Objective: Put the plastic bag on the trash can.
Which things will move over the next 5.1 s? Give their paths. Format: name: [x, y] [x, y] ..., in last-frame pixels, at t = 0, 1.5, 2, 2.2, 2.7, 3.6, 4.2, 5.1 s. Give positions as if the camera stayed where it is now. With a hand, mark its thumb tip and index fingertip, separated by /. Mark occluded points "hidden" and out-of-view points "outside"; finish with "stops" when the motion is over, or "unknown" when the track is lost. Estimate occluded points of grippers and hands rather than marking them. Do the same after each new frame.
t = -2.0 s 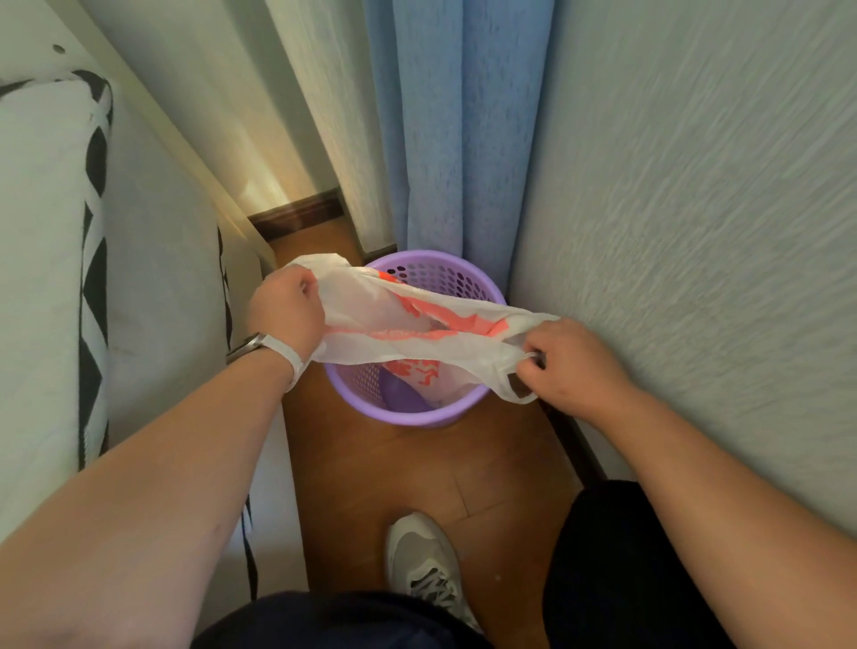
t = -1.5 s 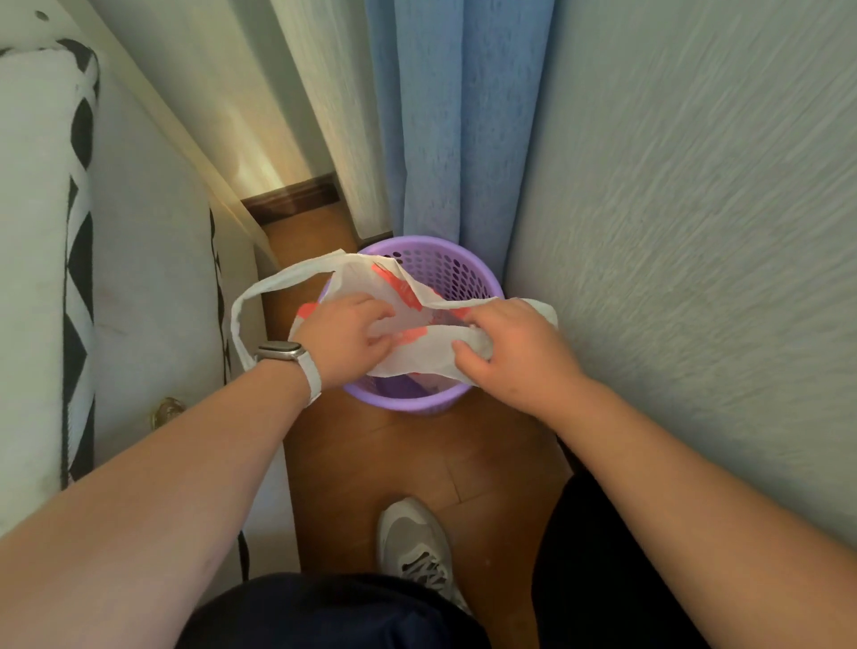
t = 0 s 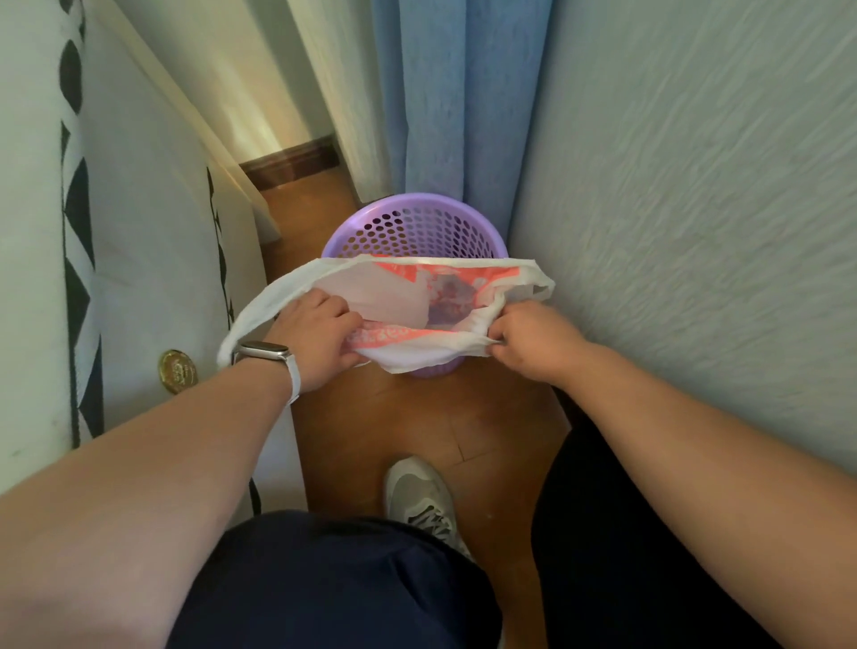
white plastic bag with red print: [408, 310] [413, 264] [405, 293] [403, 320] [408, 316] [401, 316] [413, 317] [406, 284]
purple perforated trash can: [418, 274] [407, 282] [404, 308] [408, 341] [415, 328] stops
left hand: [365, 352]/[361, 322] [374, 233]/[372, 205] [343, 272]/[346, 265] [361, 292]/[355, 272] [399, 293]/[403, 254] [390, 276]/[381, 233] [389, 375]/[382, 381] [376, 348]/[371, 342]
right hand: [486, 345]/[491, 345] [459, 254]/[466, 199] [465, 260]/[464, 249] [460, 289]/[462, 262] [434, 294]/[416, 252] [441, 296]/[441, 263] [477, 363]/[468, 356] [474, 359]/[481, 367]

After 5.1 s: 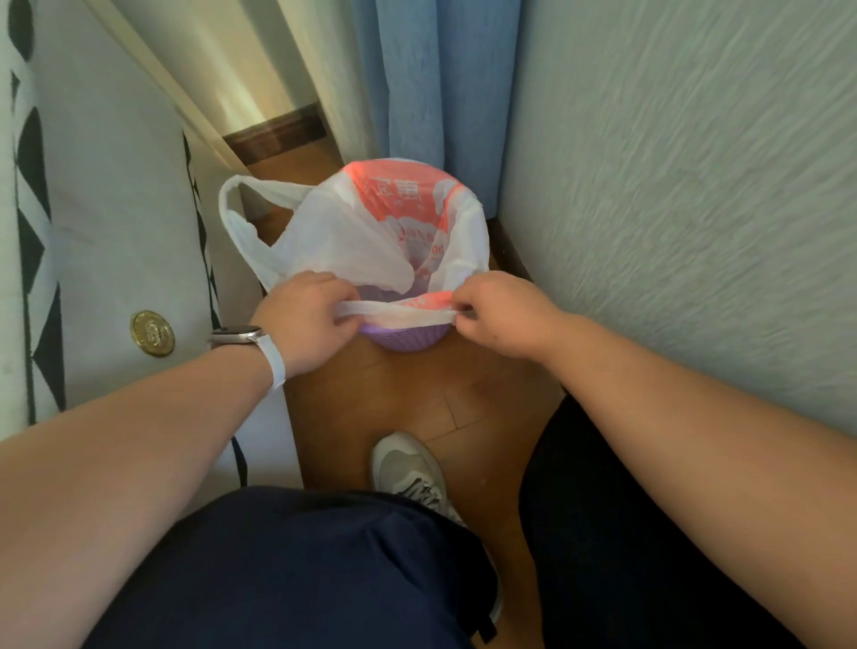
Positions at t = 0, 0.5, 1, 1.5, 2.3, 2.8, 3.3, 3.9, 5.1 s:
white plastic bag with red print: [388, 244] [377, 254] [377, 252] [370, 250] [373, 229] [380, 220] [382, 165] [378, 126] [345, 113]
purple perforated trash can: [402, 274] [402, 274] [402, 274] [402, 274] [396, 244] [394, 278] [378, 240] [355, 205] [311, 185]
left hand: [360, 310]/[355, 304] [356, 341]/[370, 334] [361, 337]/[356, 345] [347, 321]/[355, 305] [408, 315]/[399, 306] [362, 276]/[370, 260] [350, 145]/[347, 117] [316, 81]/[299, 69] [312, 69]/[306, 74]
right hand: [460, 319]/[467, 327] [446, 322]/[445, 330] [444, 328]/[455, 339] [435, 311]/[440, 303] [422, 301]/[430, 297] [419, 264]/[429, 223] [401, 145]/[414, 115] [430, 78]/[435, 47] [361, 74]/[386, 53]

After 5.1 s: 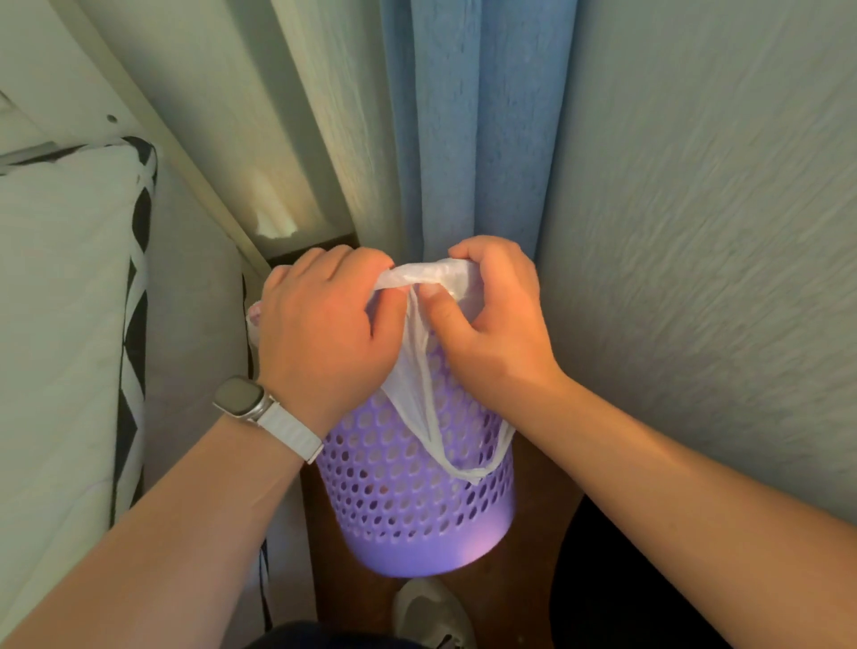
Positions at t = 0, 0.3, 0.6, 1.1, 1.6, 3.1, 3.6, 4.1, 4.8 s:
white plastic bag with red print: [412, 308] [412, 291] [418, 281] [433, 262] [425, 271] [413, 280] [428, 263] [423, 273] [426, 263]
purple perforated trash can: [412, 428] [411, 403] [433, 415] [444, 394] [423, 417] [414, 393] [425, 407] [408, 397] [435, 398]
left hand: [389, 279]/[382, 279] [376, 273]/[373, 277] [378, 268]/[377, 277] [379, 268]/[369, 264] [392, 259]/[385, 267] [379, 273]/[379, 268] [415, 263]/[395, 250] [383, 266]/[381, 269] [411, 276]/[405, 240]
right hand: [431, 284]/[447, 257] [453, 267]/[468, 229] [471, 259]/[480, 229] [501, 237]/[505, 227] [444, 260]/[458, 251] [440, 264]/[460, 232] [441, 262]/[473, 255] [457, 268]/[466, 250] [469, 254]/[486, 245]

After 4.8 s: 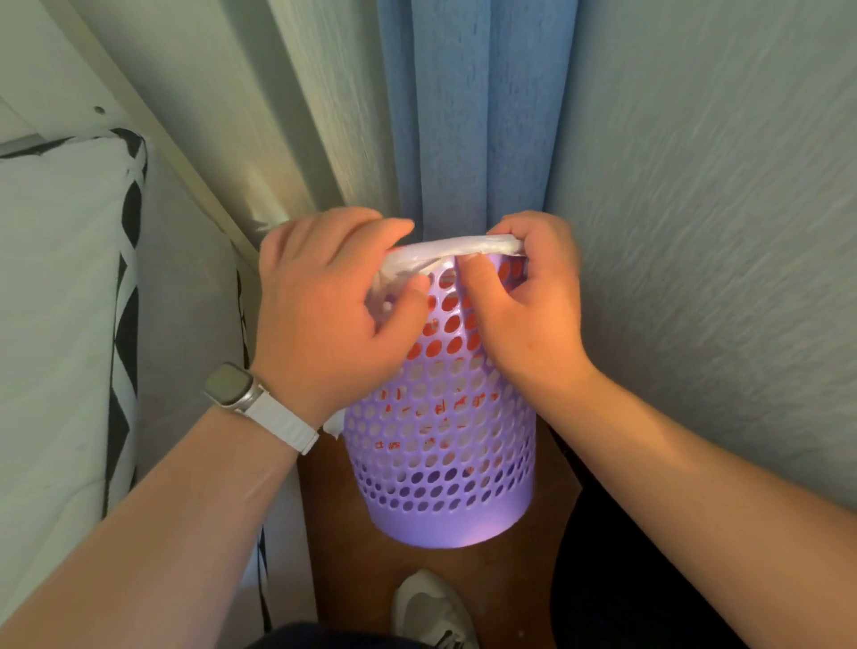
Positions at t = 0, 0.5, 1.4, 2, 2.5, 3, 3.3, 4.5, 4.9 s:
white plastic bag with red print: [426, 257] [425, 262] [434, 263] [424, 261] [431, 262] [424, 264] [433, 256] [461, 286] [457, 288]
purple perforated trash can: [435, 395] [417, 396] [434, 407] [426, 398] [444, 400] [410, 403] [425, 387] [448, 411] [454, 408]
left hand: [411, 270]/[404, 233] [376, 267]/[376, 274] [428, 276]/[413, 253] [381, 261]/[371, 281] [406, 280]/[397, 258] [388, 263]/[394, 264] [373, 257]/[381, 260] [400, 261]/[396, 275] [441, 286]/[438, 263]
right hand: [469, 248]/[487, 238] [460, 260]/[468, 225] [468, 257]/[476, 253] [476, 251]/[483, 222] [474, 250]/[484, 254] [439, 268]/[449, 256] [486, 248]/[492, 228] [510, 262]/[513, 250] [474, 282]/[487, 268]

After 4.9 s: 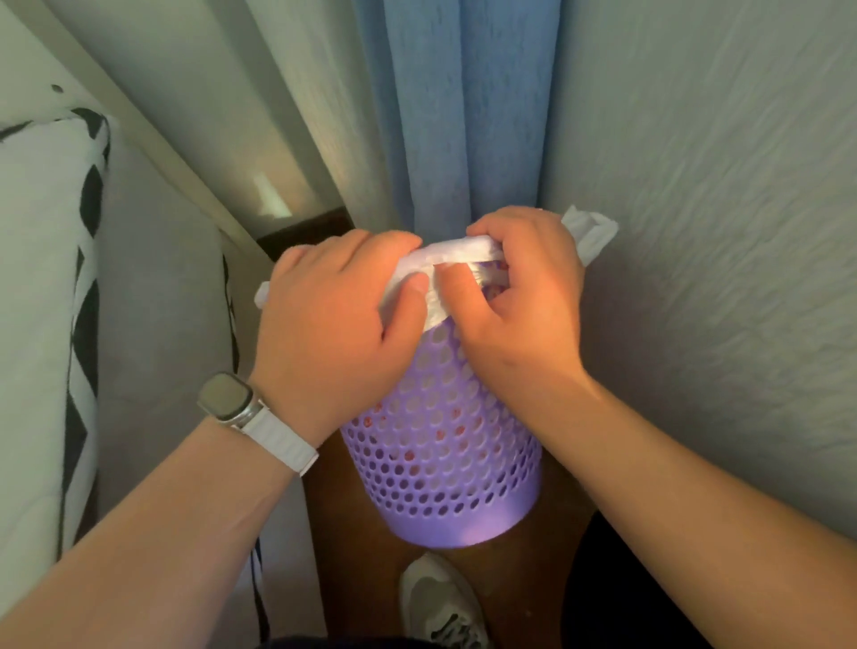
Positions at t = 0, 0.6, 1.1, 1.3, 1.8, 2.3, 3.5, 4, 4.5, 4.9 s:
white plastic bag with red print: [435, 268] [425, 287] [428, 284] [434, 287] [430, 280] [449, 281] [441, 281] [431, 291] [405, 294] [411, 293]
purple perforated trash can: [435, 401] [410, 406] [426, 416] [441, 417] [407, 405] [440, 416] [440, 422] [413, 421] [400, 405] [404, 396]
left hand: [415, 267]/[413, 241] [380, 271]/[380, 273] [388, 265]/[388, 271] [408, 278]/[399, 263] [383, 278]/[386, 274] [394, 281]/[399, 274] [389, 273]/[389, 278] [413, 294]/[415, 265] [385, 286]/[387, 290] [392, 287]/[397, 292]
right hand: [454, 260]/[470, 244] [463, 260]/[469, 236] [466, 262]/[479, 255] [466, 264]/[482, 258] [461, 277]/[464, 249] [491, 267]/[496, 250] [480, 269]/[491, 252] [438, 292]/[449, 277] [418, 296]/[424, 274] [438, 289]/[442, 296]

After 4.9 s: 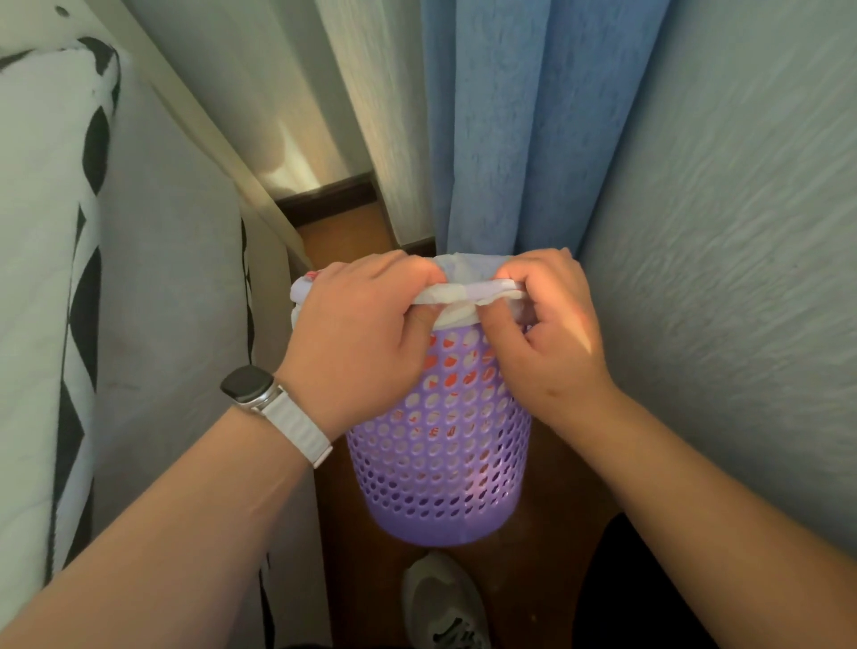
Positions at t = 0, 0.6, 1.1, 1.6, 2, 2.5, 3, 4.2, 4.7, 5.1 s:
white plastic bag with red print: [458, 290] [463, 288] [475, 285] [477, 286] [485, 285] [470, 290] [482, 282] [493, 277] [482, 292] [470, 300]
purple perforated trash can: [441, 408] [438, 406] [472, 412] [444, 402] [470, 406] [452, 418] [482, 411] [480, 405] [452, 419] [444, 386]
left hand: [440, 284]/[441, 287] [442, 292]/[436, 289] [461, 297]/[453, 282] [446, 289]/[437, 293] [449, 292]/[442, 291] [447, 286]/[440, 291] [446, 282]/[437, 287] [434, 271]/[427, 280] [456, 279]/[458, 260] [430, 279]/[426, 286]
right hand: [490, 288]/[492, 295] [482, 295]/[487, 269] [512, 281]/[521, 276] [502, 289]/[506, 260] [522, 276]/[533, 274] [483, 286]/[497, 280] [541, 263]/[549, 256] [550, 262]/[557, 250] [480, 281]/[503, 278] [497, 292]/[504, 243]

